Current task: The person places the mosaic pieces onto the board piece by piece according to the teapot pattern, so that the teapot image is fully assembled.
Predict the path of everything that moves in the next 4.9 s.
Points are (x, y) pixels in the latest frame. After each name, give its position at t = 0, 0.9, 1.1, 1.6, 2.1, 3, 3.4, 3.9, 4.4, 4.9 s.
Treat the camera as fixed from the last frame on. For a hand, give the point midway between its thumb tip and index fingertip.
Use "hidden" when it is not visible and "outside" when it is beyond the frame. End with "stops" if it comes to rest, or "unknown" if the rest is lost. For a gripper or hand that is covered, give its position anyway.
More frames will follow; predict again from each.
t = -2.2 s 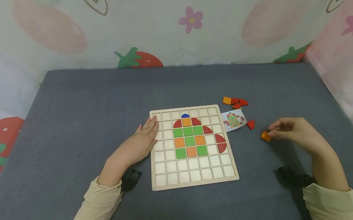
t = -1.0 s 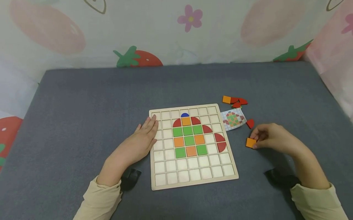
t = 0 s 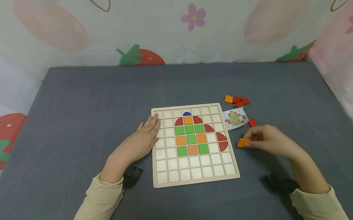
orange square tile: (243, 143) (218, 151) (212, 152) (205, 153) (205, 153) (189, 160) (185, 162) stops
right hand: (237, 142) (214, 148) (209, 149) (203, 149) (203, 150) (188, 156) (186, 158) (184, 159) (189, 150) (217, 123)

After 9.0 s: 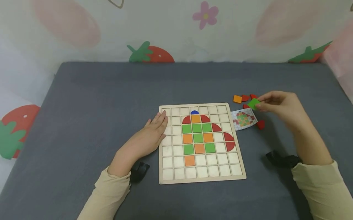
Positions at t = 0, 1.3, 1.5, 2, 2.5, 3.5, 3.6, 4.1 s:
green square tile: (254, 104) (200, 155) (200, 156) (199, 160) stops
right hand: (248, 104) (199, 151) (199, 151) (200, 155) stops

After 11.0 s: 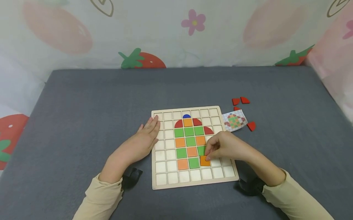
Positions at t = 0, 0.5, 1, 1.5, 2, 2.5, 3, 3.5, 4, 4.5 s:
right hand: (203, 155) (202, 156) (203, 156) (224, 131) (245, 118) (249, 120) (245, 123) stops

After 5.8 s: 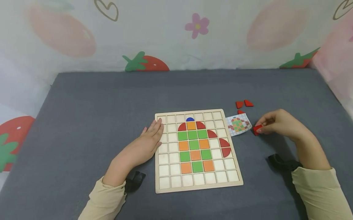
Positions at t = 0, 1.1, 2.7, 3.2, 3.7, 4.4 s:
red quarter-circle tile: (258, 130) (242, 147) (222, 160) (219, 165) (218, 165) (221, 164)
right hand: (248, 128) (236, 143) (218, 155) (216, 158) stops

